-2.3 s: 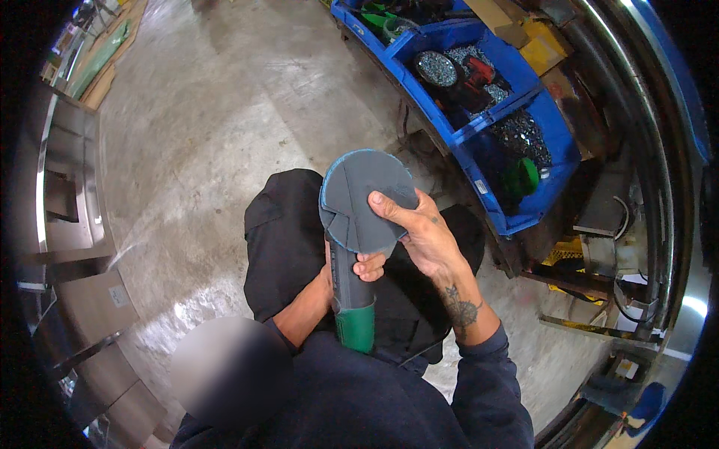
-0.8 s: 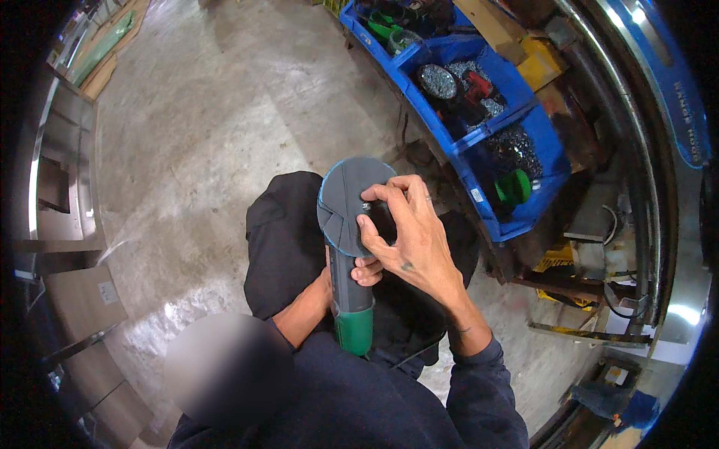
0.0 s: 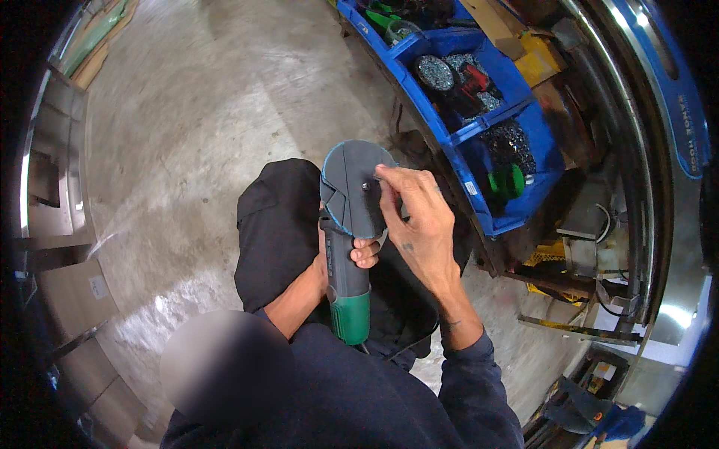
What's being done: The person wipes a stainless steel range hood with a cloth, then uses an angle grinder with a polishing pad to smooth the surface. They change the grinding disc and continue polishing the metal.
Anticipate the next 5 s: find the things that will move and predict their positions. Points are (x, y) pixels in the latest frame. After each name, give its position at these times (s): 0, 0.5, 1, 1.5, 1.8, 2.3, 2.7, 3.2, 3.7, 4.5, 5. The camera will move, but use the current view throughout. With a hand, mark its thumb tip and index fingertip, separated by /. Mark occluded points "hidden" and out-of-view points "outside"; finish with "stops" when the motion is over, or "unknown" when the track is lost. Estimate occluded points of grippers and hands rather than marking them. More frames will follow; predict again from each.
green and grey angle grinder: (347, 265) (348, 267) (347, 270) (348, 270) (346, 271) (356, 255) (357, 257) (359, 263) (361, 267) (359, 273) (358, 278)
grey sanding disc with blue backing: (362, 189) (363, 190) (365, 195) (369, 196) (368, 195) (379, 191) (388, 200) (391, 206) (394, 214) (397, 227) (395, 235)
small metal lock nut: hidden (365, 189) (370, 197) (373, 197) (372, 197) (386, 193) (395, 201) (401, 206) (404, 214) (404, 230) (401, 235)
left hand: (320, 200)/(357, 228) (323, 201)/(365, 225) (324, 201)/(364, 232) (325, 202)/(362, 234) (321, 202)/(362, 232) (325, 191)/(375, 210) (326, 200)/(378, 210) (330, 206)/(380, 214) (335, 209)/(390, 216) (337, 219)/(392, 220) (334, 221)/(391, 227)
right hand: (389, 192)/(383, 171) (380, 204)/(370, 187) (384, 205)/(379, 186) (399, 186)/(405, 173) (395, 196)/(392, 179) (395, 204)/(391, 183) (398, 200)/(402, 194) (395, 212)/(411, 206) (414, 191)/(417, 193) (414, 162)/(399, 203) (390, 148)/(391, 197)

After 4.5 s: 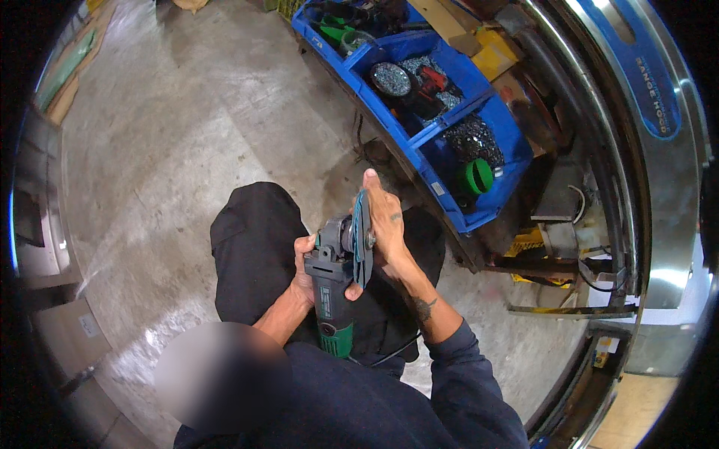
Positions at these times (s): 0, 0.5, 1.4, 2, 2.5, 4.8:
green and grey angle grinder: (331, 286) (331, 291) (326, 294) (306, 285) (338, 341) hidden
grey sanding disc with blue backing: (363, 237) (361, 245) (353, 238) (295, 212) (323, 239) hidden
small metal lock nut: (371, 239) (368, 244) (360, 238) (298, 212) (325, 239) hidden
left hand: (303, 235)/(358, 231) (300, 238)/(357, 237) (293, 228)/(351, 249) (294, 244)/(296, 265) (314, 273)/(323, 296) (124, 194)/(122, 187)
right hand: (373, 170)/(363, 212) (343, 160)/(353, 208) (358, 152)/(344, 190) (389, 215)/(386, 195) (449, 208)/(393, 214) unknown

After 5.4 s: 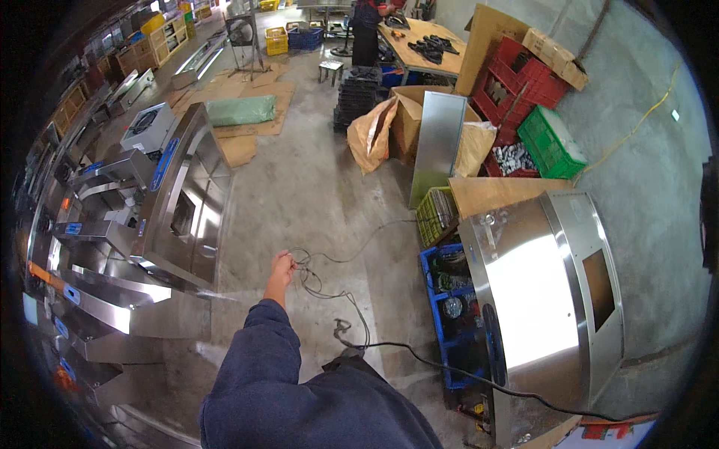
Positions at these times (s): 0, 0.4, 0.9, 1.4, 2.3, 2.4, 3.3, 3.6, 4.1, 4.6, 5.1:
green and grey angle grinder: hidden hidden (612, 382) (612, 364) (631, 306) (634, 301) (624, 246) (613, 233) (610, 216) stops
grey sanding disc with blue backing: hidden hidden (669, 332) (646, 334) (650, 278) (652, 271) (614, 226) (602, 217) (598, 205) stops
left hand: (291, 254)/(289, 250) (441, 273)/(451, 265) (544, 407)/(579, 357) (558, 379)/(598, 352) (495, 295)/(514, 291) (481, 285)/(499, 281) (478, 213)/(464, 218) (491, 212)/(481, 217) (486, 213)/(479, 220) stops
right hand: (646, 384)/(661, 342) (656, 388)/(672, 343) (601, 385)/(616, 353) (614, 365)/(612, 357) (642, 300)/(630, 297) (647, 296)/(634, 292) (624, 233)/(624, 240) (611, 221)/(609, 230) (608, 205)/(606, 217) stops

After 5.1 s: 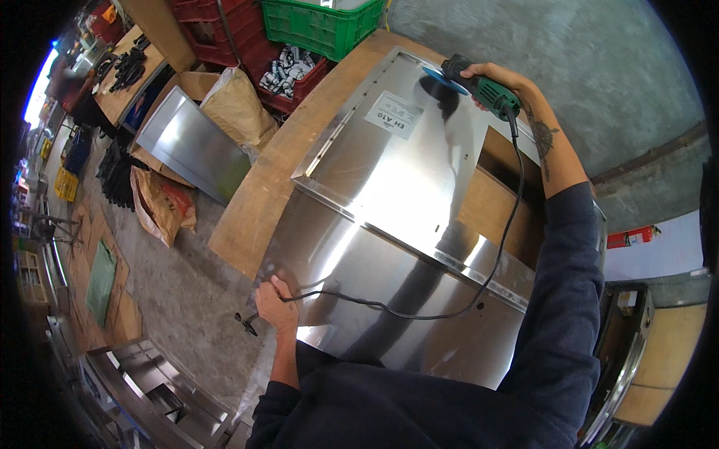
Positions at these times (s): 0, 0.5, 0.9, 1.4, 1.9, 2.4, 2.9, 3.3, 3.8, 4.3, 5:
green and grey angle grinder: (480, 86) (450, 68) (450, 69) (495, 97) (532, 125) (562, 152) (591, 187) (607, 209) (614, 224) (634, 240) (480, 220)
grey sanding disc with blue backing: (445, 82) (417, 65) (416, 66) (461, 90) (499, 115) (537, 145) (571, 180) (588, 200) (597, 214) (622, 217) (451, 172)
left hand: (276, 278)/(277, 291) (275, 279)/(276, 293) (275, 278)/(276, 292) (275, 275)/(275, 288) (271, 276)/(271, 286) (299, 310)/(295, 320) (361, 330)/(351, 339) (371, 329)/(362, 340) (387, 336)/(377, 344) (384, 338)/(374, 346) (353, 304)/(349, 314)
right hand: (464, 70)/(472, 89) (429, 53)/(441, 70) (430, 55)/(442, 71) (476, 83)/(484, 98) (518, 110)/(522, 126) (552, 139)/(550, 150) (585, 178)/(581, 187) (603, 200)/(597, 207) (610, 214)/(606, 223) (633, 230)/(628, 234) (470, 243)/(489, 191)

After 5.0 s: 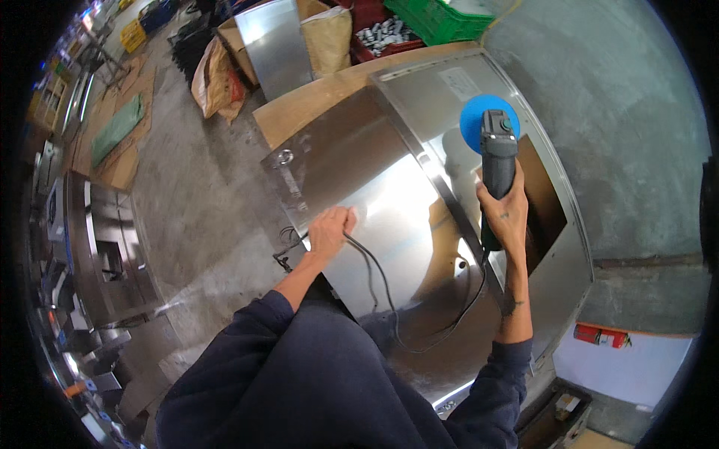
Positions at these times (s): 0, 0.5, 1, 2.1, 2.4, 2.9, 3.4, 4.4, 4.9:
green and grey angle grinder: (498, 174) (445, 118) (435, 119) (435, 130) (452, 157) (494, 226) (524, 298) (541, 364) (548, 377)
grey sanding disc with blue backing: (490, 123) (433, 74) (422, 77) (426, 88) (446, 114) (493, 184) (531, 265) (548, 340) (557, 351)
left hand: (352, 211)/(343, 220) (358, 217)/(348, 226) (357, 218)/(349, 227) (357, 215)/(349, 223) (355, 224)/(346, 233) (369, 264)/(358, 274) (393, 298)/(381, 306) (420, 328)/(406, 333) (426, 333)/(410, 337)
right hand: (483, 186)/(512, 158) (433, 131)/(463, 97) (426, 134)/(450, 98) (429, 150)/(456, 111) (446, 180)/(474, 141) (486, 251)/(513, 213) (513, 315)/(541, 286) (531, 376)/(554, 357) (537, 387)/(561, 370)

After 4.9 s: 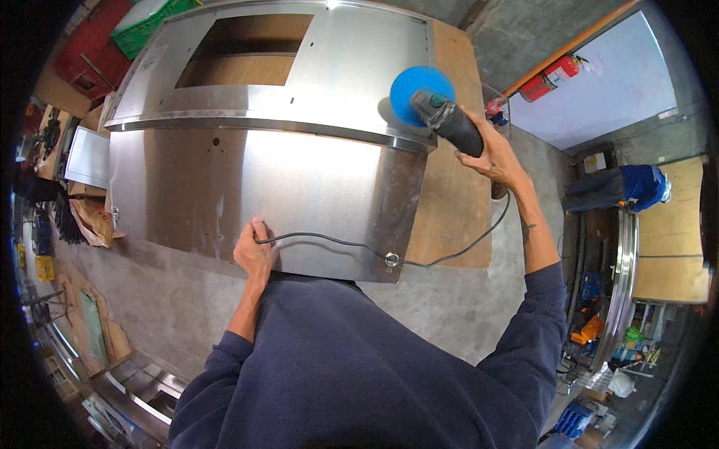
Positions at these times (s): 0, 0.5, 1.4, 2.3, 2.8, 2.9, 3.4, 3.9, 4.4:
green and grey angle grinder: (460, 130) (493, 141) (168, 289) (185, 307) (213, 270) (213, 265) (224, 259) stops
grey sanding disc with blue backing: (422, 97) (498, 66) (139, 233) (158, 289) (190, 255) (190, 247) (201, 241) (203, 240) (201, 246)
small metal lock nut: hidden hidden hidden (156, 290) (189, 256) (190, 246) (202, 240) (204, 239) (201, 245)
left hand: (256, 219)/(260, 236) (214, 243)/(214, 253) (196, 346)/(165, 312) (183, 325)/(190, 317) (204, 264)/(207, 256) (204, 258)/(205, 250) (213, 255)/(215, 248) (206, 257)/(218, 245) (203, 260)/(212, 249)
right hand: (462, 154)/(465, 109) (477, 146)/(492, 128) (154, 297)/(170, 279) (178, 317)/(184, 302) (209, 276)/(214, 258) (211, 272)/(215, 252) (227, 272)/(229, 255) (231, 265)/(233, 267) (232, 262)/(236, 265)

